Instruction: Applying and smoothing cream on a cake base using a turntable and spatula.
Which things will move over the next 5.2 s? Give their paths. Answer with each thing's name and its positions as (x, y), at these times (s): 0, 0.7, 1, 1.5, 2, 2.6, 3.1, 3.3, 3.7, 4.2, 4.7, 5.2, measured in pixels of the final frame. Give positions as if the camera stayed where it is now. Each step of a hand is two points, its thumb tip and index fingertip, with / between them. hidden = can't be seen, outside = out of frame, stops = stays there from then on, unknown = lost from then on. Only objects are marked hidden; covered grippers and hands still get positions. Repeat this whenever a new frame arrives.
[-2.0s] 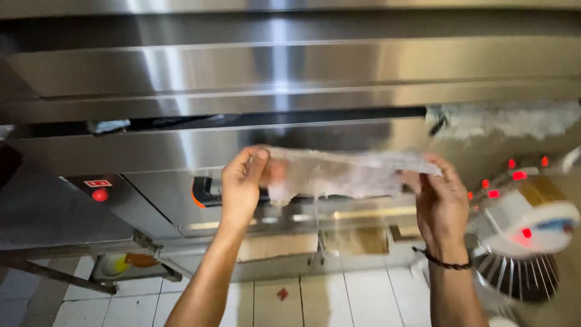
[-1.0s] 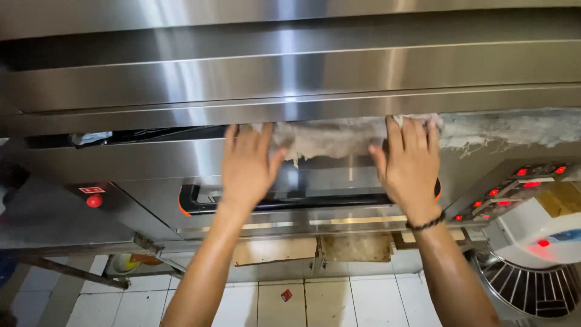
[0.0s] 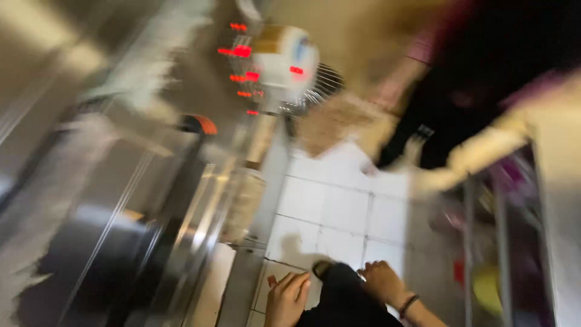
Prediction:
left hand: (307, 285)/(309, 277) outside outside outside outside outside outside outside outside outside outside outside
right hand: (365, 282)/(364, 274) outside outside unknown

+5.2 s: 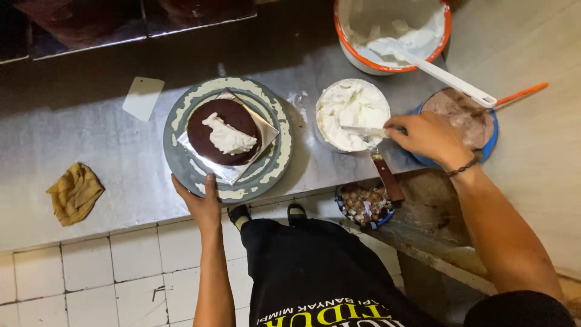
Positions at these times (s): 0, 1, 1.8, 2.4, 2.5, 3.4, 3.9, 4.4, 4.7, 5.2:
worn green cake turntable: (228, 139) (239, 142) (248, 147) (245, 145) (243, 146) stops
chocolate cake on foil board: (223, 133) (223, 133) (240, 140) (242, 137) (242, 137) (240, 134) (244, 135) (241, 134) stops
black-handled icing spatula: (379, 133) (352, 139) (318, 124) (295, 154) (294, 142) (307, 148) (293, 152) (285, 158) (301, 145) (289, 151)
left hand: (210, 173)/(171, 174) (221, 178)/(184, 177) (204, 159)/(198, 149) (199, 156)/(193, 146) (198, 158)/(192, 148) (199, 176)/(185, 171) (205, 181)/(193, 177) (213, 190)/(203, 189) (214, 190)/(201, 187) (205, 185)/(194, 182)
right hand: (392, 130)/(392, 127) (378, 170)/(369, 155) (327, 158)/(323, 150) (324, 163)/(300, 155) (316, 159)/(294, 149) (316, 166)/(302, 148) (315, 179)/(299, 164) (316, 177)/(294, 168) (318, 177)/(304, 156) (320, 176)/(296, 162)

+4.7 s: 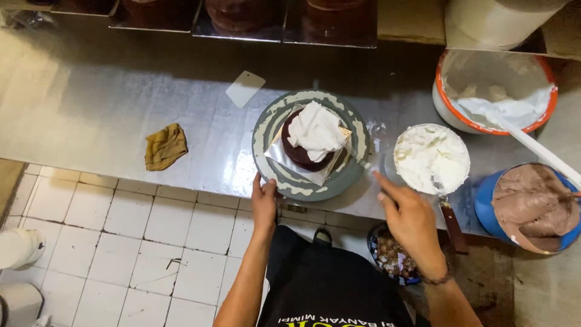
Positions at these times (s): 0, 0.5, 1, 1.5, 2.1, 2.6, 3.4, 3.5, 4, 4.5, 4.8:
black-handled icing spatula: (363, 163) (349, 165) (339, 169) (357, 161) (358, 163) (352, 177) (352, 175) (366, 167) (354, 169) (366, 146) (368, 135)
left hand: (273, 180)/(260, 174) (268, 173)/(257, 167) (272, 180)/(262, 174) (269, 176)/(259, 172) (283, 191)/(276, 186) (267, 182)/(261, 176) (266, 184)/(260, 177) (271, 189)/(264, 183) (269, 190)/(267, 189) (262, 149)/(259, 136) (262, 129)/(261, 123)
right hand: (381, 199)/(372, 174) (382, 199)/(364, 178) (368, 205)/(355, 184) (373, 199)/(365, 176) (378, 201)/(369, 181) (380, 212)/(368, 191) (384, 213)/(374, 194) (387, 208)/(379, 188) (379, 212)/(373, 189) (345, 188)/(349, 181) (342, 173)/(345, 169)

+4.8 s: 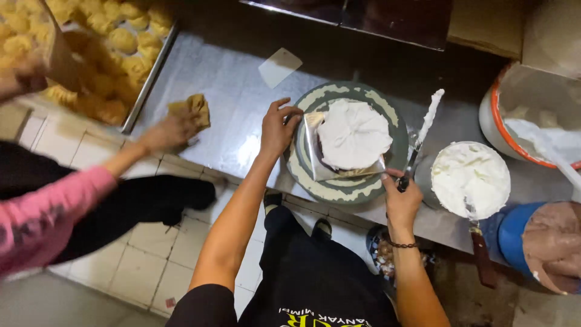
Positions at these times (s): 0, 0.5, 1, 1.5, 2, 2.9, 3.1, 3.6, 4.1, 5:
worn green cake turntable: (345, 143) (347, 147) (348, 133) (352, 132) (355, 135) (354, 137) (354, 137) (355, 138) (352, 138) (393, 148)
chocolate cake on foil board: (351, 136) (351, 144) (351, 124) (355, 122) (359, 125) (360, 128) (361, 129) (361, 129) (360, 128) (439, 155)
black-handled icing spatula: (420, 141) (405, 149) (400, 167) (402, 177) (395, 175) (388, 176) (387, 176) (385, 173) (379, 173) (484, 260)
left hand: (301, 118)/(302, 112) (304, 118)/(293, 102) (311, 185)/(314, 183) (295, 177)/(304, 174) (286, 167)/(295, 161) (333, 196)/(329, 195) (315, 177)/(314, 182) (336, 199)/(336, 202) (339, 210)/(339, 204) (477, 277)/(508, 262)
right hand: (383, 177)/(387, 173) (393, 185)/(399, 178) (420, 216)/(419, 190) (414, 222)/(410, 199) (410, 225)/(407, 200) (403, 225)/(400, 201) (400, 226)/(399, 201) (398, 224)/(396, 199) (393, 222)/(391, 198) (473, 326)/(492, 290)

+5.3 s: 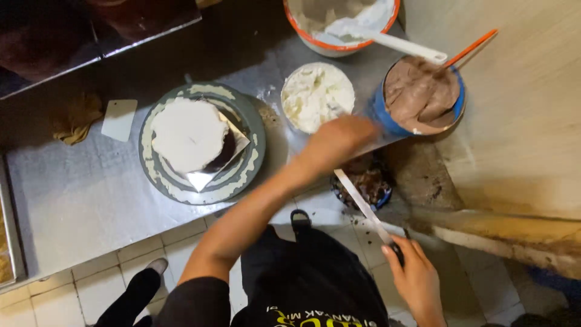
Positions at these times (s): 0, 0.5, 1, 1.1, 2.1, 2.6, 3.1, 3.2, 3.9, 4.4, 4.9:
worn green cake turntable: (202, 143) (202, 143) (202, 143) (202, 143) (205, 148) (194, 149) (194, 154) (193, 153) (194, 150) (202, 150) (204, 146)
chocolate cake on foil board: (191, 136) (191, 136) (191, 136) (191, 136) (186, 143) (175, 147) (175, 154) (174, 153) (183, 151) (198, 146) (198, 148)
black-handled icing spatula: (368, 213) (413, 200) (377, 141) (356, 116) (300, 124) (130, 138) (128, 181) (116, 178) (114, 178) (114, 166) (113, 173)
wooden-handled icing spatula: (336, 111) (296, 61) (325, 39) stops
left hand: (362, 135)/(370, 123) (303, 35)/(307, 29) (314, 65)/(309, 42) (291, 134)/(290, 148) (244, 213)/(247, 199) (213, 206)/(218, 193) (205, 206)/(207, 192) (205, 206)/(208, 192) (203, 204)/(208, 189) (213, 203)/(222, 195) (221, 200)/(230, 194)
right hand: (387, 252)/(394, 238) (436, 235)/(440, 222) (409, 158)/(405, 150) (386, 123)/(382, 119) (332, 129)/(323, 121) (131, 100)/(124, 107) (126, 156)/(121, 147) (113, 153)/(109, 145) (111, 156)/(109, 146) (120, 150)/(117, 140) (117, 150)/(115, 143)

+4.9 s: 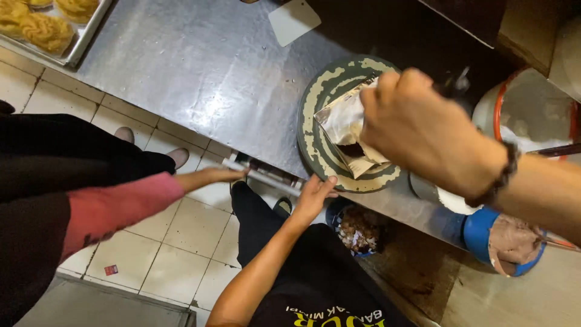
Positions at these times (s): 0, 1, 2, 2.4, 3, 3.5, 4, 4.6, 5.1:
worn green cake turntable: (358, 124) (364, 113) (349, 99) (347, 94) (340, 104) (337, 103) (343, 104) (331, 113) (331, 113)
chocolate cake on foil board: (356, 123) (368, 105) (365, 94) (361, 91) (350, 100) (342, 100) (349, 99) (346, 108) (346, 108)
black-handled icing spatula: (361, 116) (515, 221) (379, 118) (349, 90) (336, 132) (328, 134) (336, 137) (514, 176) (461, 213)
left hand: (332, 181)/(335, 179) (444, 223)/(441, 180) (316, 153)/(314, 138) (315, 153)/(315, 138) (318, 166)/(319, 153) (322, 169)/(321, 157) (314, 164)/(314, 151) (376, 203)/(380, 177) (407, 209)/(408, 173)
right hand: (403, 111)/(413, 105) (532, 231)/(523, 225) (407, 108)/(416, 95) (390, 89)/(362, 74) (368, 114)/(372, 102) (356, 117)/(362, 105) (372, 120)/(381, 115) (535, 196)/(519, 177) (475, 226)/(469, 216)

